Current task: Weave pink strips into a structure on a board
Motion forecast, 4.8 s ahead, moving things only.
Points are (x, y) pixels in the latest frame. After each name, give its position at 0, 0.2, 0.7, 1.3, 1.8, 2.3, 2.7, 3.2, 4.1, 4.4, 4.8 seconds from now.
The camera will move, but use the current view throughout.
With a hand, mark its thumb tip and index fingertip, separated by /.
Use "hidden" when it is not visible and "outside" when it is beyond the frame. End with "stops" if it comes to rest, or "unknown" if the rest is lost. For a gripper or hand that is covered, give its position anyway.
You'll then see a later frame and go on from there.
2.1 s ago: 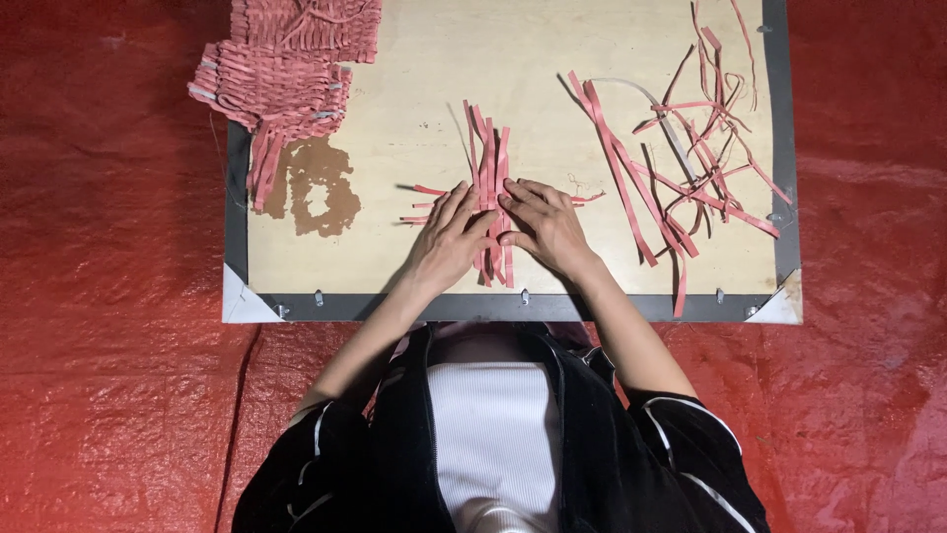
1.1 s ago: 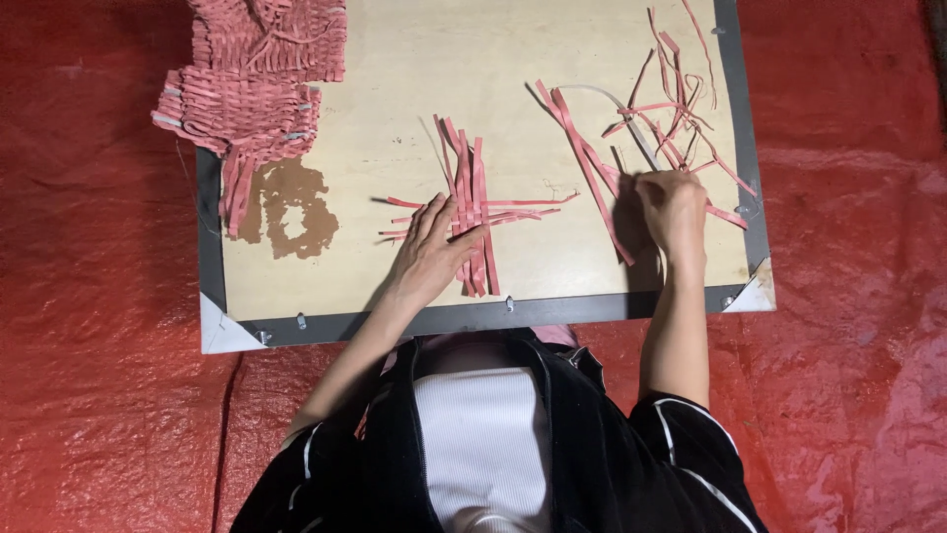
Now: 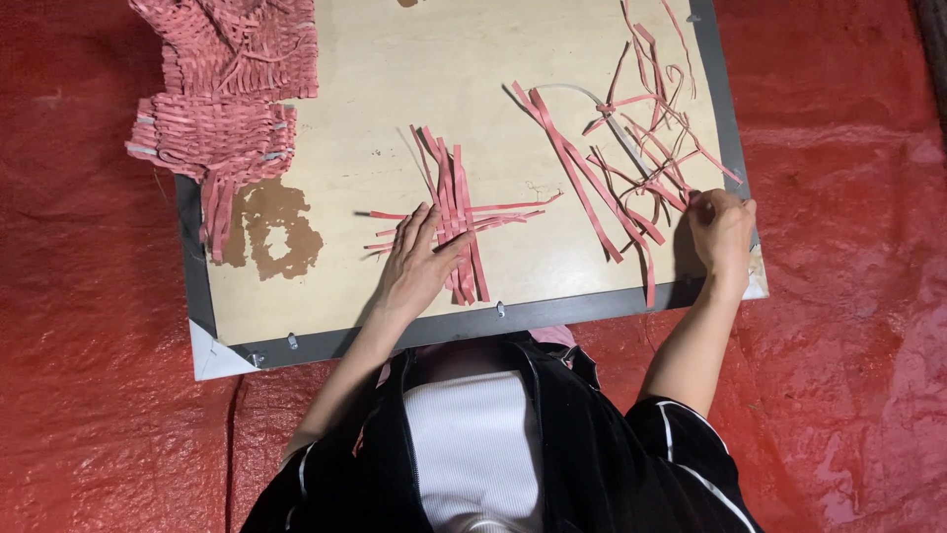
medium pink strip: (681, 204) (679, 204) (676, 195) (718, 204) (517, 212) (512, 213) (500, 211) (500, 212) (527, 213) stops
right hand: (690, 209)/(695, 204) (690, 209)/(695, 198) (696, 217)/(693, 211) (740, 240)/(733, 223) (531, 225)/(529, 222) (528, 222)/(520, 224) (516, 216)/(511, 223) (515, 218)/(516, 220) (541, 213)/(538, 218) (541, 204)/(535, 210) (544, 201)/(536, 205)

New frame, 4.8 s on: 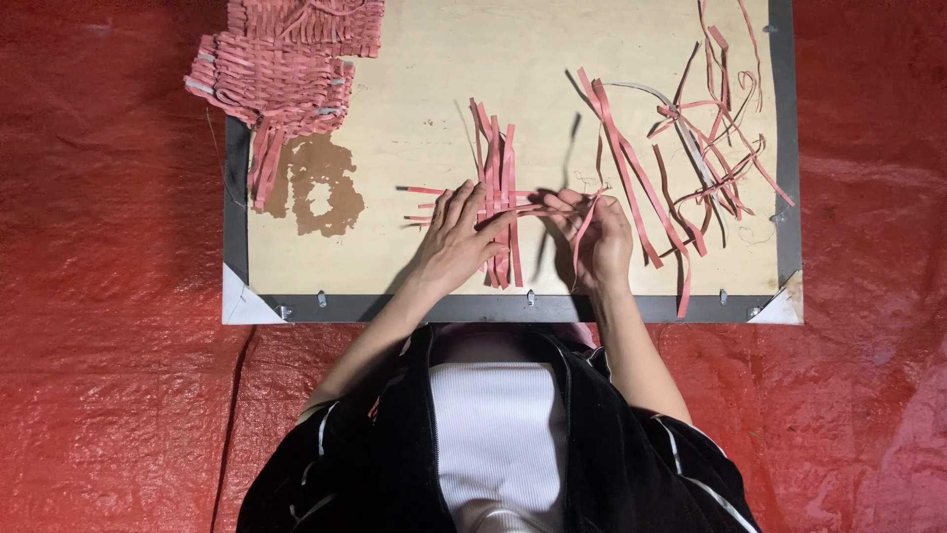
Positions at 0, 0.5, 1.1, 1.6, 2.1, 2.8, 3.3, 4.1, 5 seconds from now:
medium pink strip: (593, 203) (557, 201) (577, 208) (553, 220) (525, 214) stops
left hand: (506, 249)/(515, 213) (507, 249)/(514, 213) (506, 241)/(513, 214) (504, 240)/(515, 214) (501, 237)/(517, 212) (493, 243)/(528, 226) (488, 242)/(522, 225) (485, 240)/(516, 232) (486, 239)/(516, 230)
right hand: (598, 197)/(589, 200) (561, 203)/(552, 207) (572, 212)/(566, 219) (556, 219)/(555, 222) (524, 227)/(539, 226) (538, 194)/(522, 193) (538, 192)/(543, 192) (540, 204)/(542, 196) (530, 191)/(534, 194)

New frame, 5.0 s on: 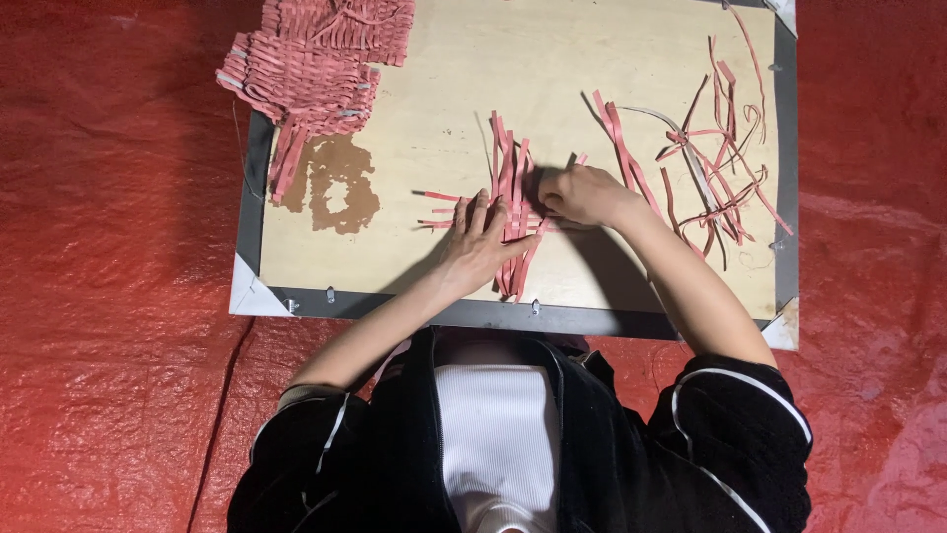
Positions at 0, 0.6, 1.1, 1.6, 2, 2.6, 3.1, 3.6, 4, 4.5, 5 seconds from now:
left hand: (499, 247)/(529, 240) (506, 251)/(535, 238) (514, 253)/(533, 239) (522, 257)/(523, 218) (509, 242)/(513, 227) (514, 245)/(518, 218) (514, 243)/(518, 225) (514, 242)/(519, 226) (507, 244)/(530, 229) (506, 248)/(536, 234) (505, 246)/(540, 235)
right hand: (545, 203)/(548, 207) (537, 195)/(538, 192) (538, 249)/(543, 206) (534, 252)/(537, 210) (545, 243)/(539, 216) (535, 248)/(536, 217) (547, 237)/(546, 209) (554, 250)/(552, 216) (552, 245)/(552, 229) (536, 243)/(543, 227) (538, 249)/(546, 219)

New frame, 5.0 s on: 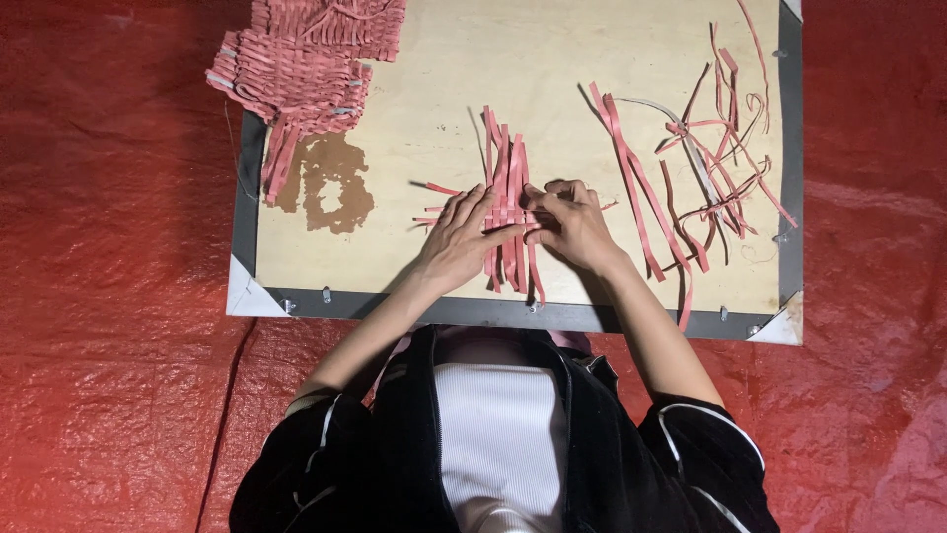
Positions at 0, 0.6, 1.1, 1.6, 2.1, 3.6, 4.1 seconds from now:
right hand: (526, 241)/(533, 210) (532, 241)/(537, 220) (528, 238)/(527, 213) (525, 237)/(526, 210) (530, 237)/(521, 205) (540, 214)/(536, 198) (542, 219)/(538, 200)

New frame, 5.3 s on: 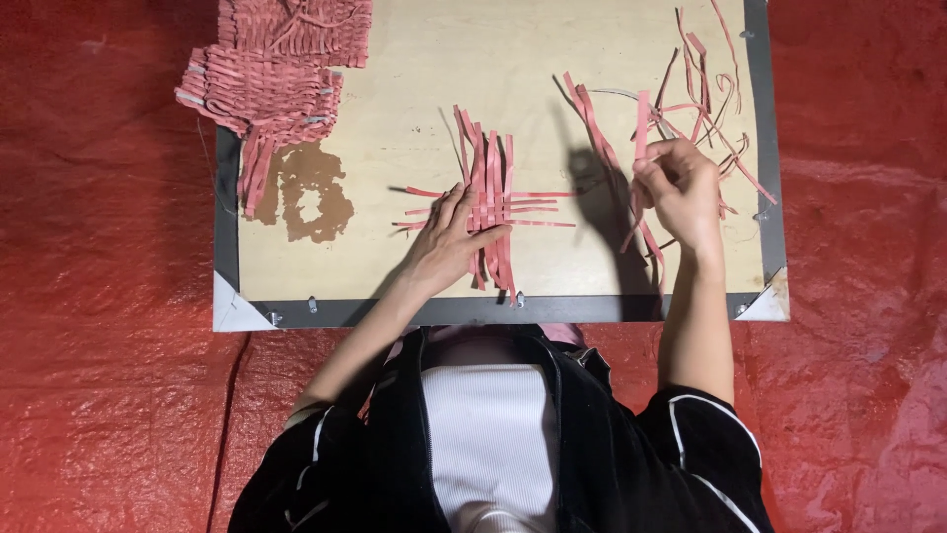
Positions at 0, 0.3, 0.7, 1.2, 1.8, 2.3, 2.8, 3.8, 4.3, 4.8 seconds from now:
short twisted pink strip: (639, 175) (574, 186) (599, 194) (698, 190) (660, 202) stops
long pink strip: (610, 173) (610, 173) (610, 173) (610, 173) (616, 175) (649, 164) (562, 193) (560, 177) (553, 180) (515, 190)
right hand: (632, 165)/(636, 159) (567, 179)/(573, 171) (598, 201)/(599, 179) (704, 188)/(703, 172) (616, 201)/(617, 185) (662, 190)/(656, 177) (562, 220)/(562, 203) (566, 193)/(563, 178) (556, 184)/(553, 176) (517, 193)/(512, 180)

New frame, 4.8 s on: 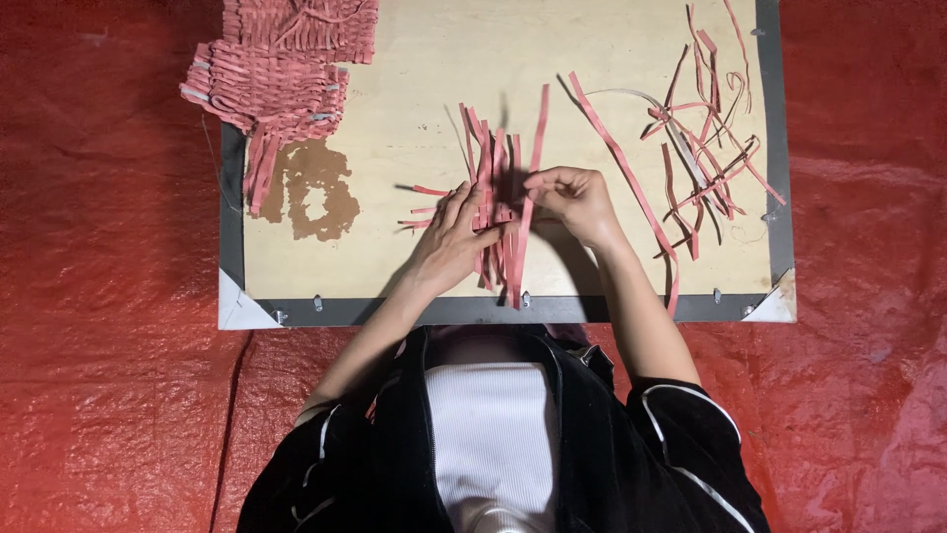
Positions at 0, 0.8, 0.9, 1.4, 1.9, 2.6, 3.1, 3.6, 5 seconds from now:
long pink strip: (531, 192) (530, 188) (527, 195) (528, 203) (526, 206) (515, 187) (487, 191) (460, 209) (368, 224)
left hand: (478, 242)/(505, 233) (482, 231)/(493, 209) (481, 232)/(493, 216) (477, 231)/(499, 220) (483, 236)/(511, 230) (483, 239)/(501, 235) (479, 230)/(486, 210) (454, 203)/(460, 190) (372, 226)/(383, 222)
right hand: (528, 193)/(523, 180) (532, 187)/(523, 180) (531, 197)/(520, 191) (534, 211)/(516, 203) (527, 198)/(513, 193) (517, 184)/(506, 180) (489, 183)/(482, 176) (462, 209)/(464, 201) (447, 231)/(444, 221)

